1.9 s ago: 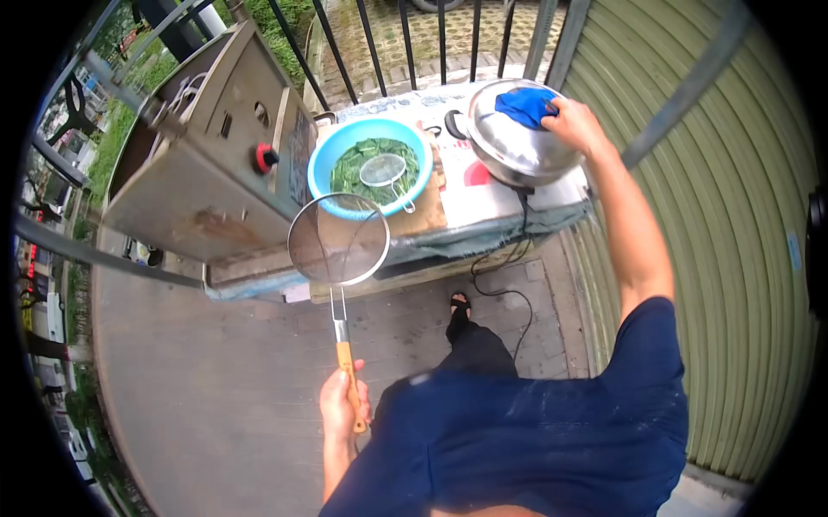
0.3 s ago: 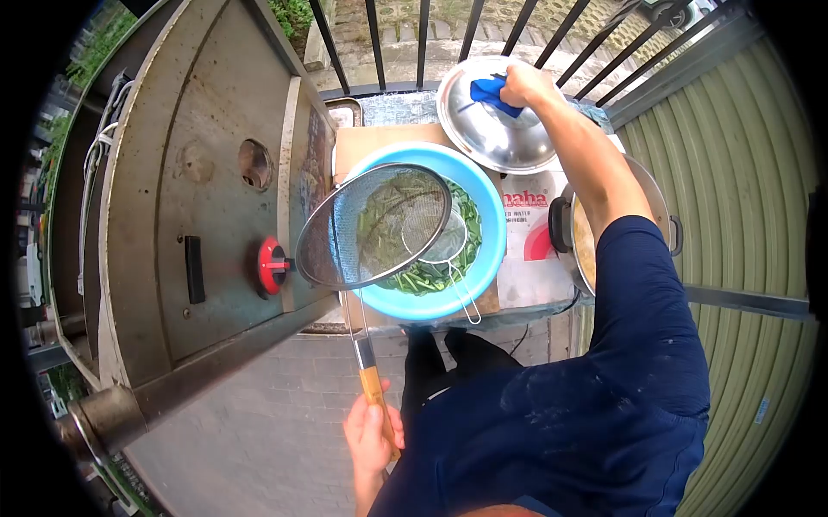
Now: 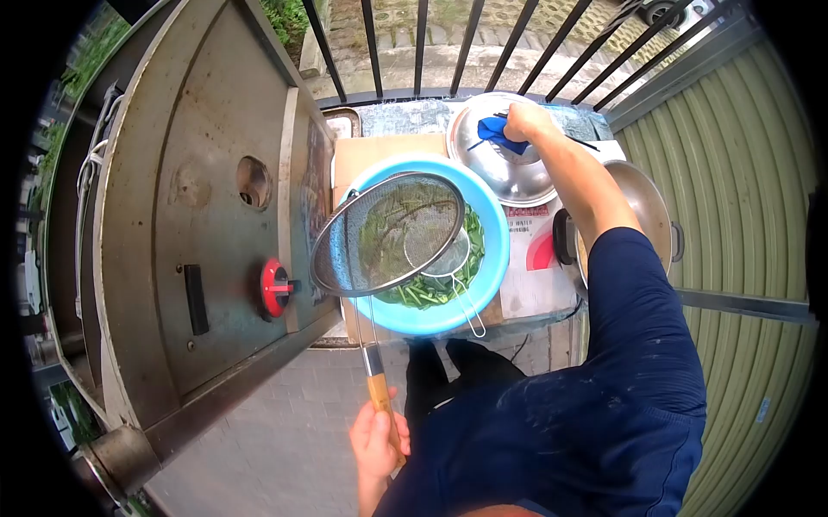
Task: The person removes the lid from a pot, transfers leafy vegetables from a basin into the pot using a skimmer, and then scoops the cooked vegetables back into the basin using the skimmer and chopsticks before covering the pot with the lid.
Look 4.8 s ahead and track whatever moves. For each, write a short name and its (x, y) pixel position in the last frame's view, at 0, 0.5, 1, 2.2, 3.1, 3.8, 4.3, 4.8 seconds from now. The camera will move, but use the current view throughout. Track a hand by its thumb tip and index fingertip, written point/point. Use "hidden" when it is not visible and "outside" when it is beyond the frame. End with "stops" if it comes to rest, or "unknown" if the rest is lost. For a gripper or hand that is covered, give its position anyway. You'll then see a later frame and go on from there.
steel pot lid: (507, 147) (514, 162) (509, 156) (584, 46) (692, 127) (715, 142) (735, 170) hidden
blue cloth: (499, 133) (508, 147) (507, 137) (615, 56) (690, 119) (720, 134) (746, 170) hidden
large mesh skimmer with wooden handle: (387, 235) (393, 231) (384, 244) (379, 217) (380, 194) (401, 195) (411, 195) (475, 240)
black chopsticks: (580, 142) (590, 156) hidden (635, 95) hidden hidden hidden hidden
left hand: (378, 409)/(392, 392) (378, 404)/(389, 384) (369, 413)/(381, 395) (380, 384)/(394, 368) (370, 358)/(388, 356) (386, 353)/(398, 349) (394, 355)/(406, 346) (428, 366)/(435, 368)
right hand: (514, 126)/(517, 121) (522, 147)/(524, 141) (519, 125)/(520, 121) (616, 56)/(613, 49) (704, 122)/(696, 104) (710, 140)/(699, 116) (726, 142)/(714, 112) unknown

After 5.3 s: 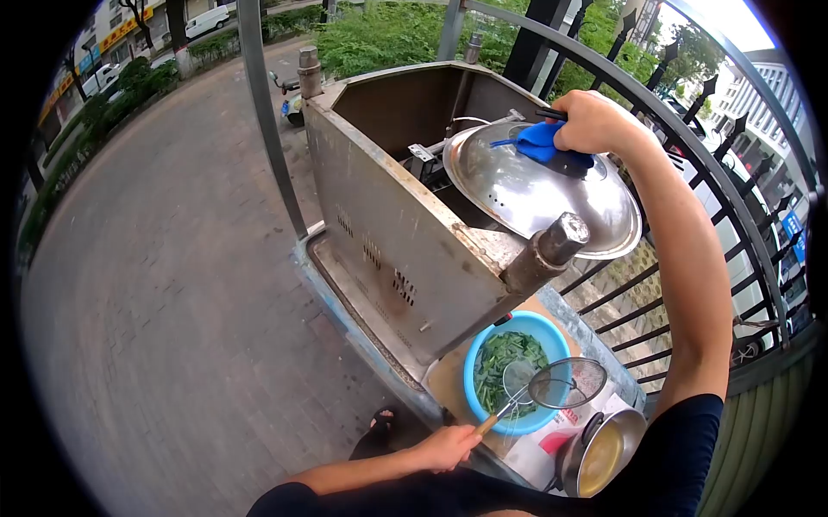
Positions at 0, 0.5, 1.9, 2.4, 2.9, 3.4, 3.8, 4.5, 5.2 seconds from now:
steel pot lid: (543, 185) (471, 124) stops
blue cloth: (546, 142) (469, 65) stops
large mesh skimmer with wooden handle: (567, 384) (571, 377) (586, 357) (553, 350) (554, 377) (550, 384) (528, 385) (544, 378) (589, 380)
small wire strainer: (521, 381) (521, 381) (521, 385) (501, 378) (492, 364) (497, 364) (496, 356) (523, 343) (494, 364)
black chopsticks: (552, 114) hidden hidden (567, 478) (576, 475) (550, 461) (550, 492) (556, 492) (594, 508)
leafy green vegetables: (510, 372) (510, 372) (510, 372) (510, 372) (510, 372) (509, 381) (499, 373) (510, 367) (565, 361)
left hand: (481, 436)/(470, 449) (480, 435)/(479, 446) (495, 412)/(498, 397) (463, 403)/(468, 397) (453, 388)/(458, 382) (459, 392)/(465, 388) (459, 390)/(466, 387) (474, 385)/(484, 382) (451, 397)/(458, 394)
right hand: (562, 140)/(559, 123) (617, 161)/(623, 136) (552, 460)/(578, 444) (546, 448)/(562, 421) (552, 465)/(567, 440) (550, 472)/(566, 445) (539, 467)/(538, 450) (558, 466)/(548, 451) (603, 483)/(592, 463)

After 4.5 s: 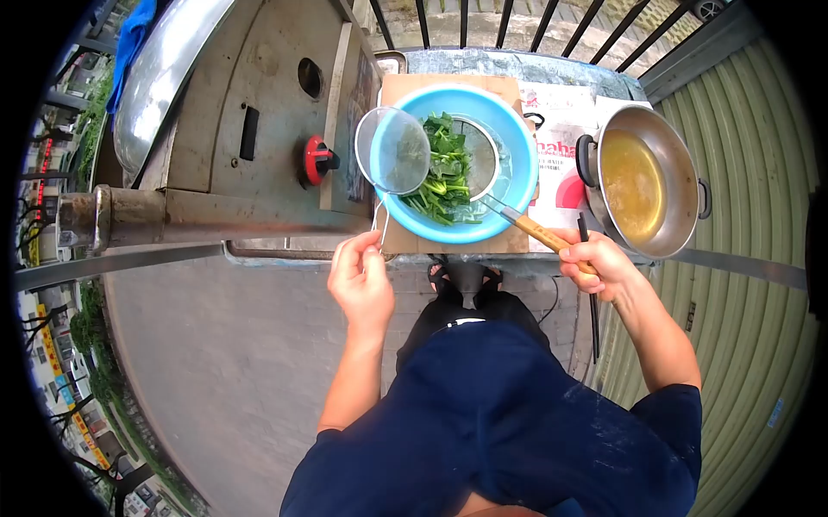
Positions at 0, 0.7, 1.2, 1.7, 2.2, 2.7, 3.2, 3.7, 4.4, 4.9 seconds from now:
large mesh skimmer with wooden handle: (459, 159) (509, 123) (686, 146) (692, 141) (480, 103) (437, 134) (440, 174) (473, 155) (580, 97) (667, 165)
small wire strainer: (392, 150) (403, 188) (443, 182) (443, 177) (405, 183) (388, 193) (387, 184) (381, 166) (414, 186) (456, 168)
black chopsticks: (590, 287) (650, 296) (693, 344) (634, 283) (557, 221) (522, 225) (565, 278) (600, 278) (670, 322) (669, 322)
leafy green vegetables: (437, 165) (480, 115) (658, 134) (630, 189) (630, 189) (630, 189) (630, 189) (451, 164) (544, 93) (633, 188)
left hand: (371, 249)/(377, 236) (383, 265)/(388, 255) (405, 238)/(408, 231) (400, 236)/(402, 228) (379, 263)/(380, 253) (367, 270)/(368, 258) (375, 262)/(375, 252) (362, 260)/(363, 250) (380, 259)/(384, 251) (397, 233)/(399, 224)
right hand: (565, 254)/(546, 235) (640, 255)/(611, 226) (695, 313)/(700, 275) (681, 306)/(707, 279) (559, 229)/(559, 181) (523, 240)/(515, 193) (536, 256)/(524, 225) (578, 244)/(559, 222) (679, 273)/(658, 232) (671, 312)/(695, 281)

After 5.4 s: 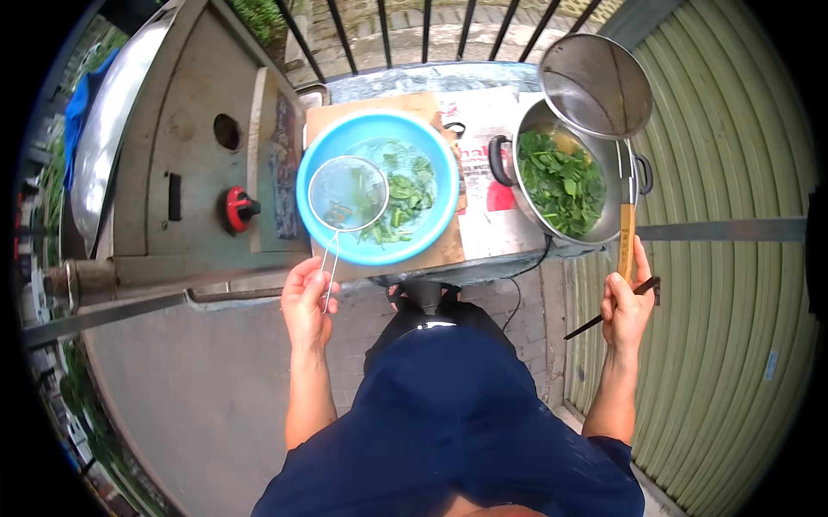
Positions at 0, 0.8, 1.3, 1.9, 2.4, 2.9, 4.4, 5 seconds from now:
large mesh skimmer with wooden handle: (595, 88) (390, 152) (358, 206) (371, 173) (385, 168) (599, 112) (377, 197) (379, 150)
small wire strainer: (348, 194) (332, 214) (310, 194) (295, 190) (299, 194) (326, 179) (299, 175) (287, 173)
black chopsticks: (612, 309) (489, 228) (500, 276) (543, 278) (552, 283) (645, 328) (502, 291) (522, 256)
leafy green vegetables: (560, 181) (560, 181) (560, 181) (377, 186) (377, 182) (571, 137) (554, 178) (554, 178)
left hand: (319, 272)/(319, 260) (309, 290)/(317, 289) (299, 271)/(305, 270) (288, 271)/(296, 269) (295, 275)/(303, 276) (313, 263)/(321, 266) (296, 266)/(305, 265) (287, 266)/(296, 265)
right hand: (612, 274)/(633, 239) (502, 236)/(481, 191) (463, 264)/(452, 238) (505, 247)/(485, 229) (522, 250)/(498, 230) (635, 299)/(644, 258) (471, 270)/(465, 240) (488, 244)/(481, 207)

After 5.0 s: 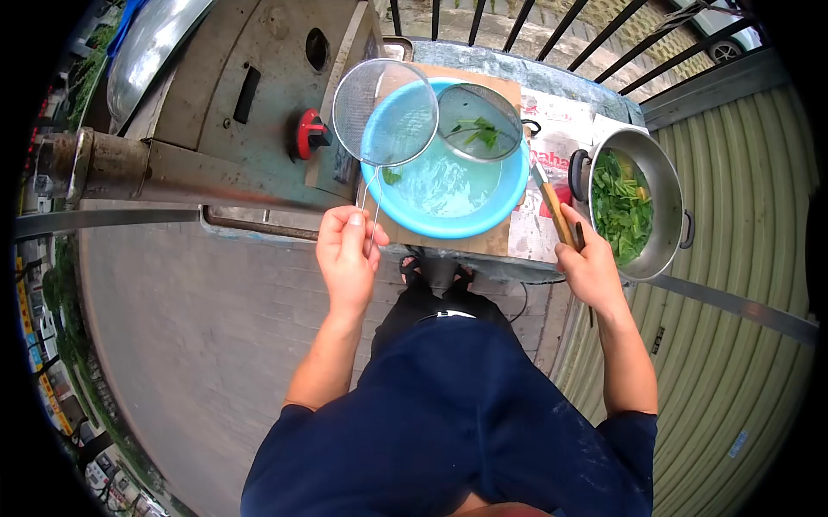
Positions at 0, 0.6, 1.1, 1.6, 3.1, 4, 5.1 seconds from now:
large mesh skimmer with wooden handle: (479, 123) (475, 158) (451, 134) (419, 161) (428, 164) (519, 121) (420, 163)
small wire strainer: (384, 112) (385, 118) (375, 107) (367, 117) (381, 178) (375, 146) (358, 176)
black chopsticks: (585, 271) (561, 244) (549, 269) (532, 288) (555, 283) (619, 321) (550, 293)
left hand: (353, 212)/(362, 214) (353, 216)/(362, 217) (345, 211)/(354, 211) (338, 214)/(347, 215) (368, 254)/(366, 251) (350, 237)/(357, 236) (341, 253)/(342, 250)
right hand: (560, 250)/(559, 213) (559, 257)/(556, 214) (526, 239)/(525, 210) (503, 262)/(496, 226) (527, 260)/(510, 235) (604, 292)/(597, 250) (523, 272)/(512, 241)

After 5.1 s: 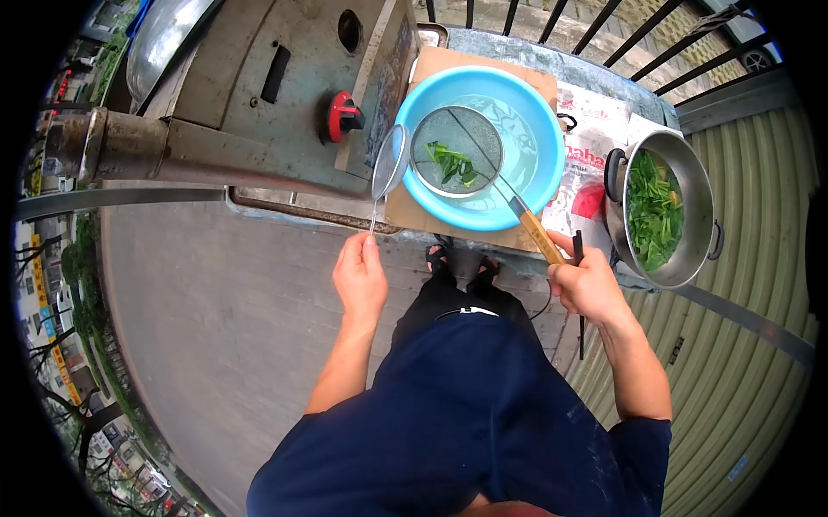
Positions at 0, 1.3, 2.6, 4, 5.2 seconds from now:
large mesh skimmer with wooden handle: (455, 151) (507, 125) (699, 206) (716, 190) (712, 210)
small wire strainer: (391, 162) (399, 127) (481, 133) (567, 91) (636, 146)
black chopsticks: (580, 295) (628, 305) hidden (648, 355) (647, 377)
left hand: (369, 240)/(370, 236) (380, 227)/(387, 223) (434, 201)/(440, 203) (530, 109)/(527, 94) (664, 206)/(653, 196)
right hand: (555, 272)/(545, 239) (616, 279)/(599, 244) (660, 334)/(686, 320) (668, 330)/(685, 316) (658, 353)/(674, 336)

